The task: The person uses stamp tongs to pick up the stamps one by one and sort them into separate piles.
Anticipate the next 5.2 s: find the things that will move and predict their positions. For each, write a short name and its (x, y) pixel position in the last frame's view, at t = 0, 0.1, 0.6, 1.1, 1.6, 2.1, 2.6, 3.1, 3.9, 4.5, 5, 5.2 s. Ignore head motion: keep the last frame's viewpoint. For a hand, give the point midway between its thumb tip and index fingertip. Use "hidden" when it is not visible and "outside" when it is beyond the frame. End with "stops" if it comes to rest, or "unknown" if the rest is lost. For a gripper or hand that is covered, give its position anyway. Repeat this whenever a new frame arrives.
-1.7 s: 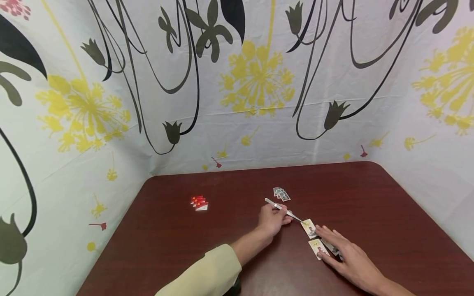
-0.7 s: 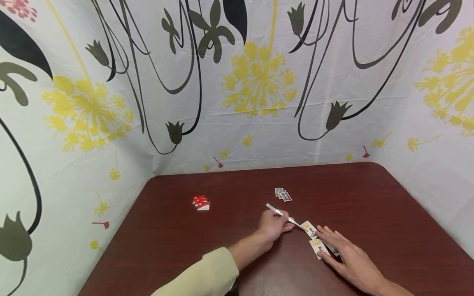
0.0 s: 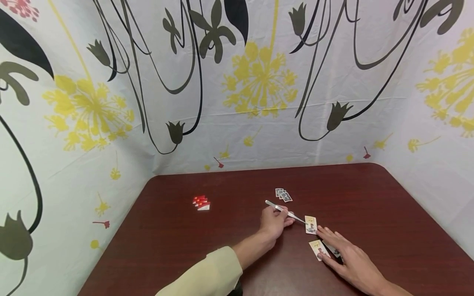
metal stamp tongs: (286, 211) (281, 209) (242, 202) (194, 208) (177, 215) (174, 215) (168, 215) (168, 212) (166, 189) (228, 195) (263, 214) (271, 221)
yellow and white stamp: (311, 224) (306, 221) (266, 213) (218, 216) (200, 224) (196, 228) (188, 230) stops
yellow and white stamp: (319, 250) (319, 250) (319, 250) (319, 250) (319, 250) (319, 250) (319, 250) (319, 250) (317, 248) (311, 245) stops
left hand: (292, 210) (287, 207) (248, 201) (200, 206) (182, 213) (181, 214) (175, 214) (174, 212) (173, 187) (233, 194) (269, 213) (278, 219)

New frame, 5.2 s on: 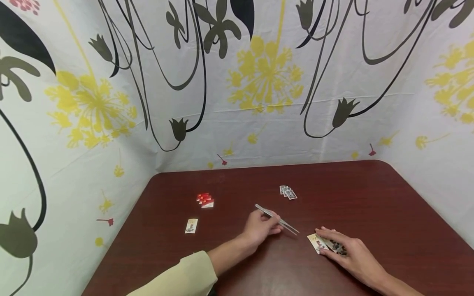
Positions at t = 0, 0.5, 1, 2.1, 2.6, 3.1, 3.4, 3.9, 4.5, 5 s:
metal stamp tongs: (277, 220) (290, 224) (291, 224) (284, 220) (269, 213) (239, 207) (216, 206) (186, 209) (175, 212) (177, 212)
yellow and white stamp: (317, 243) (318, 243) (318, 242) (311, 239) (295, 230) (264, 221) (241, 219) (209, 225) (195, 231) (194, 232)
left hand: (283, 217) (297, 224) (299, 225) (292, 219) (276, 212) (246, 205) (223, 204) (192, 209) (181, 211) (183, 210)

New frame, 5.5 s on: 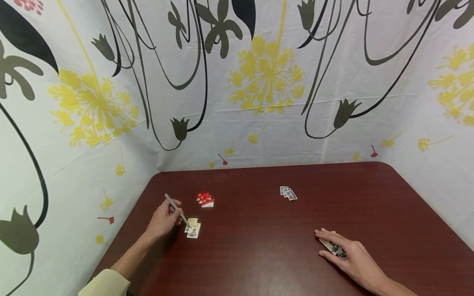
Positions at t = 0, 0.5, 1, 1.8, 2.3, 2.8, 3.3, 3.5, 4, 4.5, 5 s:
metal stamp tongs: (179, 210) (173, 206) (192, 196) (261, 197) (290, 213) (303, 219) (305, 221) (305, 221) (303, 220) stops
left hand: (184, 207) (181, 201) (200, 192) (267, 194) (296, 211) (308, 217) (312, 220) (312, 221) (311, 219) (309, 217) (308, 215)
right hand: (321, 243) (321, 243) (322, 241) (330, 234) (333, 235) (331, 236) stops

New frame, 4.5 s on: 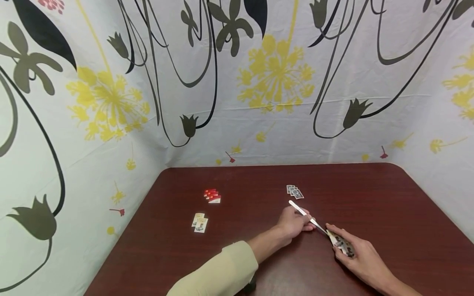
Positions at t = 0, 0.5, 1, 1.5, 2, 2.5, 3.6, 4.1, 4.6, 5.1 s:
metal stamp tongs: (309, 218) (308, 216) (309, 217) (305, 216) (287, 207) (253, 198) (193, 209) (189, 211) (189, 210) (185, 205)
yellow and white stamp: (335, 240) (335, 241) (332, 239) (331, 237) (312, 225) (276, 213) (211, 227) (206, 231) stops
left hand: (316, 216) (315, 215) (315, 216) (312, 214) (293, 206) (260, 196) (200, 210) (195, 211) (196, 209) (193, 204)

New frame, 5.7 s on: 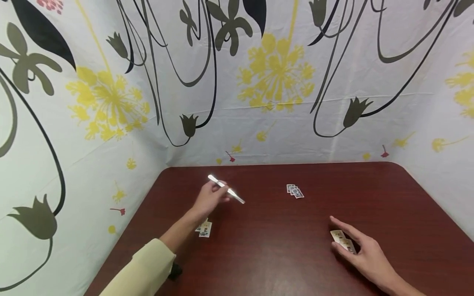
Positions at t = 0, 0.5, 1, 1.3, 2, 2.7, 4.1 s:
metal stamp tongs: (226, 189) (269, 192) (302, 210) (314, 215) (319, 219) (318, 219) (300, 214)
yellow and white stamp: (339, 238) (339, 238) (339, 238) (339, 238) (341, 241) (339, 240) (325, 237)
left hand: (232, 187) (275, 189) (308, 208) (321, 215) (327, 220) (326, 220) (306, 212)
right hand: (336, 231) (339, 237) stops

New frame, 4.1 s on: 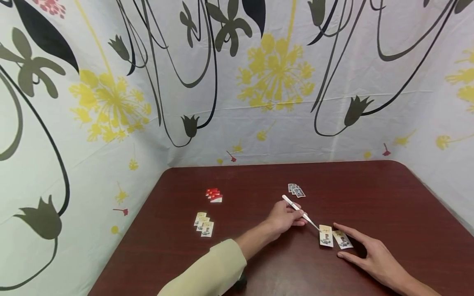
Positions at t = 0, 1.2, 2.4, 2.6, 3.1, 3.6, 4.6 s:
metal stamp tongs: (301, 213) (232, 207) (194, 214) (194, 213) (193, 213) (194, 213) (238, 182)
yellow and white stamp: (326, 236) (253, 226) (212, 235) stops
left hand: (307, 212) (238, 205) (201, 216) (201, 214) (199, 212) (200, 212) (243, 180)

